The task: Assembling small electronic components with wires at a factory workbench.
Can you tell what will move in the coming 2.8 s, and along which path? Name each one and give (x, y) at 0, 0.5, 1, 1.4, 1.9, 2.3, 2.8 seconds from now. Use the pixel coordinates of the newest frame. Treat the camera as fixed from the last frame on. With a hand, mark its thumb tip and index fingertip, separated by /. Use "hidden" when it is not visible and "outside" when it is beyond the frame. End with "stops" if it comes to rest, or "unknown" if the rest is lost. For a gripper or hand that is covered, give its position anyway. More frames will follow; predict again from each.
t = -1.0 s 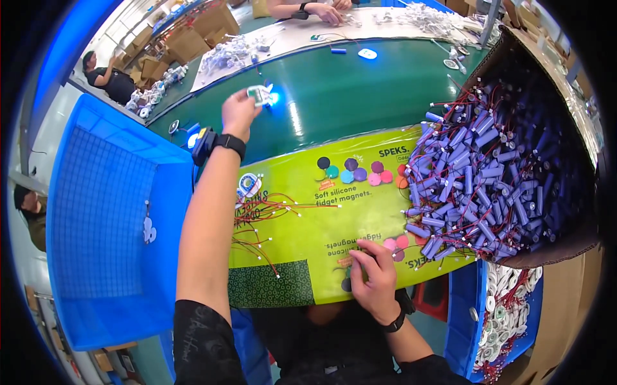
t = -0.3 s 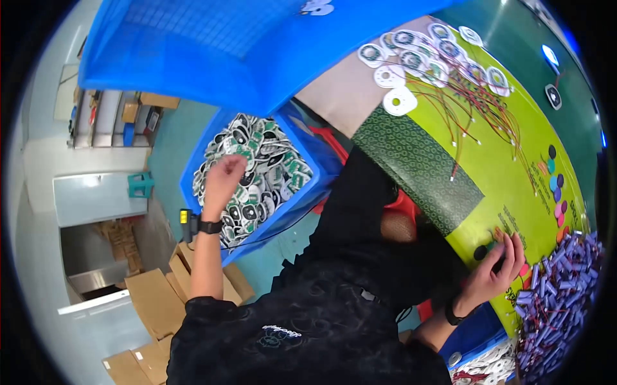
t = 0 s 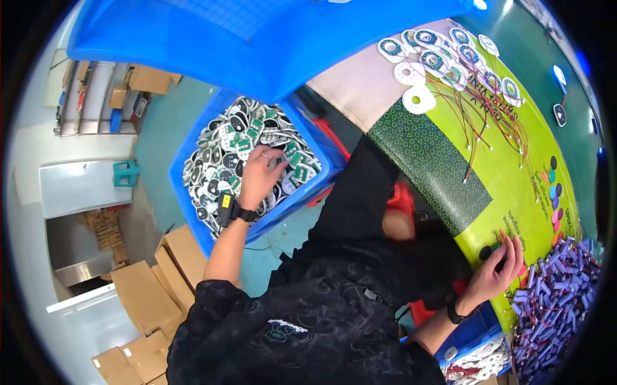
white oval housing with green circuit board: hidden hidden (273, 148) (377, 176) (485, 167) (488, 162) (488, 162)
white disc with red wire: (418, 99) (418, 99) (418, 99) (418, 99) (514, 212) hidden hidden
left hand: (284, 164)/(281, 153) (290, 167)/(289, 156) (275, 155)/(271, 142) (371, 177)/(385, 153) (480, 164)/(493, 147) (483, 163)/(494, 162) (488, 165)/(496, 165)
right hand: (505, 245)/(509, 237) (507, 242)/(511, 235) (501, 234)/(505, 226) (483, 193)/(488, 196) (557, 270)/(566, 262) (504, 187)/(512, 166) (492, 180)/(501, 176)

